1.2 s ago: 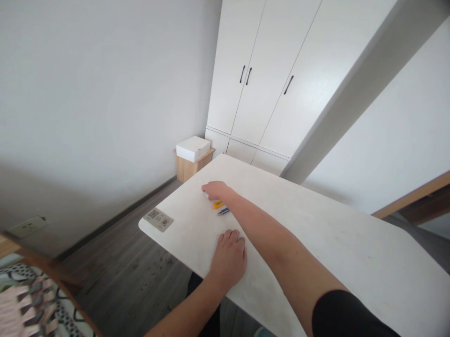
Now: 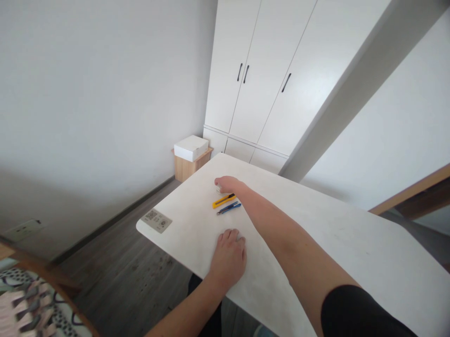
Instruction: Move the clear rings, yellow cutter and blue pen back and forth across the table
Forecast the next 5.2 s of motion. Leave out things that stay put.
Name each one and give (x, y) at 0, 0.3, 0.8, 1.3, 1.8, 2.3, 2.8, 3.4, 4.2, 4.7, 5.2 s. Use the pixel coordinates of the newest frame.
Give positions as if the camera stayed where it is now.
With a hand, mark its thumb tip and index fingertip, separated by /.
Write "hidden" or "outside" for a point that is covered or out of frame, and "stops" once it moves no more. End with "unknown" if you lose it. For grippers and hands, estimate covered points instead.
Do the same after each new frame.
clear tape ring: (219, 186) (218, 188) (218, 190) (248, 189) (304, 249) (303, 249) (408, 274) (430, 286) (438, 293) stops
clear tape ring: (219, 188) (218, 190) (218, 191) (248, 190) (303, 251) (302, 249) (407, 275) (429, 288) (436, 295) stops
clear tape ring: (219, 190) (218, 192) (218, 193) (247, 192) (302, 252) (301, 252) (407, 279) (430, 291) (434, 297) stops
yellow cutter: (224, 200) (224, 200) (224, 200) (224, 200) (224, 200) (224, 200) (224, 200) (224, 200) (224, 200) (222, 200) (266, 209)
left hand: (242, 247)/(245, 246) (242, 247)/(245, 246) (242, 246)/(245, 246) (242, 245)/(244, 241) (242, 246)/(242, 239) (243, 245)/(242, 238) (242, 246)/(238, 238) (242, 247)/(237, 238) (242, 245)/(244, 241) stops
right hand: (221, 191)/(216, 185) (222, 195)/(215, 186) (222, 194)/(214, 189) (249, 197)/(244, 188) (309, 259)/(298, 245) (305, 260)/(296, 246) (416, 289)/(398, 272) (429, 301)/(424, 281) (304, 248)/(292, 246) (231, 197)/(227, 198) (280, 216)/(273, 212)

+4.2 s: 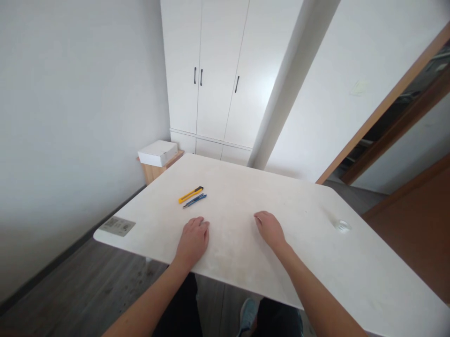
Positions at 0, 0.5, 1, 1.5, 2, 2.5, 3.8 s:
yellow cutter: (191, 195) (188, 195) (227, 194) (350, 248) (359, 252) stops
blue pen: (195, 200) (195, 200) (195, 200) (195, 200) (195, 200) (193, 202) (375, 270)
right hand: (256, 218)/(250, 219) (197, 191)/(194, 193) (238, 198)/(234, 196) (367, 255)/(356, 250) (306, 228)/(298, 221) (198, 198)/(194, 199) (326, 248)/(319, 239)

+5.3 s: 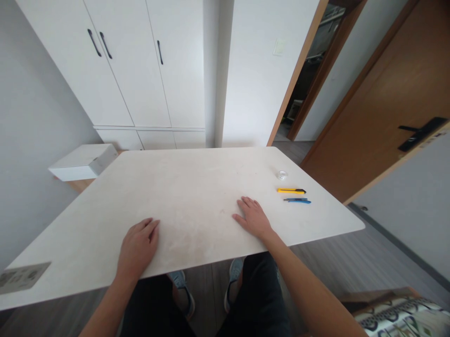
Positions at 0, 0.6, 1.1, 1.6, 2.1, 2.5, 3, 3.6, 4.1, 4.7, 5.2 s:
clear tape ring: (282, 173) (282, 173) (282, 173) (282, 173) (282, 173) hidden hidden hidden (124, 196) (130, 186) (130, 186)
clear tape ring: (282, 175) (282, 175) (282, 175) (282, 175) (282, 175) (249, 182) (197, 193) (113, 212) (121, 199) stops
clear tape ring: (281, 177) (281, 177) (281, 177) (281, 177) (281, 177) (247, 184) (196, 196) (117, 213) stops
yellow cutter: (291, 190) (291, 190) (291, 190) (289, 191) (289, 186) (281, 172) (218, 176) (111, 198) (126, 183) (149, 197) (146, 198)
blue pen: (297, 200) (297, 200) (297, 200) (292, 190) (291, 185) (283, 169) (218, 173) (107, 195) (123, 181) (147, 195) (152, 201)
right hand: (234, 214)/(237, 201) (234, 214)/(237, 201) (263, 201)/(256, 198) (299, 193)/(293, 191) (294, 190)/(291, 187) (279, 178)/(283, 170) (220, 183)/(219, 178) (107, 213)/(116, 201) (117, 192)/(131, 185) (147, 200)/(147, 195) (152, 202)/(151, 202)

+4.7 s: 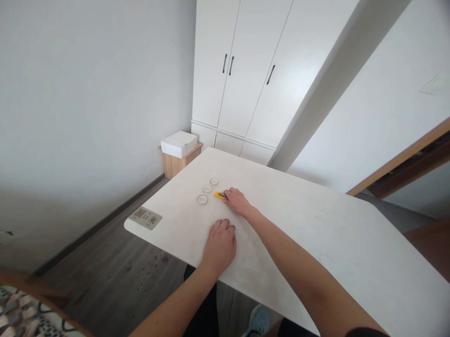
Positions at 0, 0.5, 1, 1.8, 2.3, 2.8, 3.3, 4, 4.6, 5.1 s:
clear tape ring: (202, 199) (202, 199) (202, 199) (206, 185) (203, 188) (205, 188) stops
blue pen: (224, 196) (228, 203) (232, 205) stops
left hand: (232, 234)/(235, 234) (232, 234)/(235, 232) (231, 234)/(234, 233) (232, 234)/(235, 235) (232, 235)/(234, 237) (231, 234)/(235, 236) (232, 234)/(235, 233) (232, 234)/(231, 226) stops
right hand: (223, 200)/(223, 196) (229, 205)/(227, 204) (218, 205)/(215, 202) (207, 189)/(205, 182) (207, 193)/(201, 187) unknown

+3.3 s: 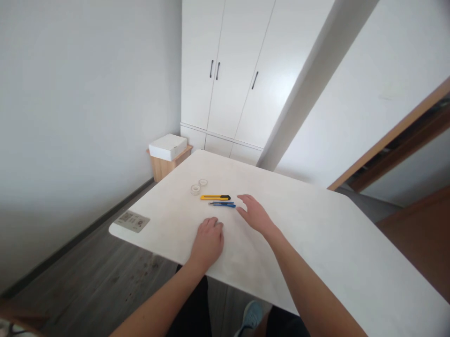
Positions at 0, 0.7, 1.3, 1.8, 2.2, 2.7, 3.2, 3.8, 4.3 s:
clear tape ring: (195, 191) (195, 191) (195, 191) (195, 191) (195, 191) (195, 191) (194, 188) (202, 179) (201, 180)
clear tape ring: (195, 188) (195, 188) (195, 188) (195, 188) (195, 188) (195, 188) (194, 186) (202, 178) (201, 179)
right hand: (239, 207)/(235, 197) (319, 269)/(321, 255) unknown

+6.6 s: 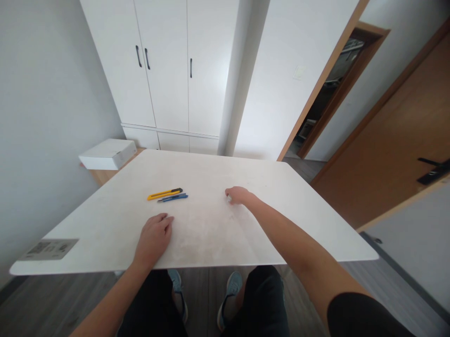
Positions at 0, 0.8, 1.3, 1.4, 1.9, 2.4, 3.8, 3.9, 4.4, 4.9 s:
clear tape ring: (229, 199) (259, 193) (291, 198) stops
clear tape ring: (229, 198) (260, 192) (291, 197) stops
clear tape ring: (229, 198) (260, 190) (291, 195) stops
yellow cutter: (165, 194) (165, 194) (165, 194) (165, 194) (165, 194) (163, 193) (298, 210) stops
blue pen: (173, 198) (173, 198) (173, 198) (173, 198) (173, 198) (173, 198) (173, 198) (173, 198) (175, 197) (209, 202)
right hand: (231, 205)/(226, 196) (261, 197)/(256, 191) (292, 204)/(288, 198) (292, 203)/(288, 198) (273, 194)/(271, 191) (170, 193)/(169, 190) (306, 214)/(299, 209) (301, 212)/(294, 206) (185, 200)/(182, 196) (216, 203)/(212, 202)

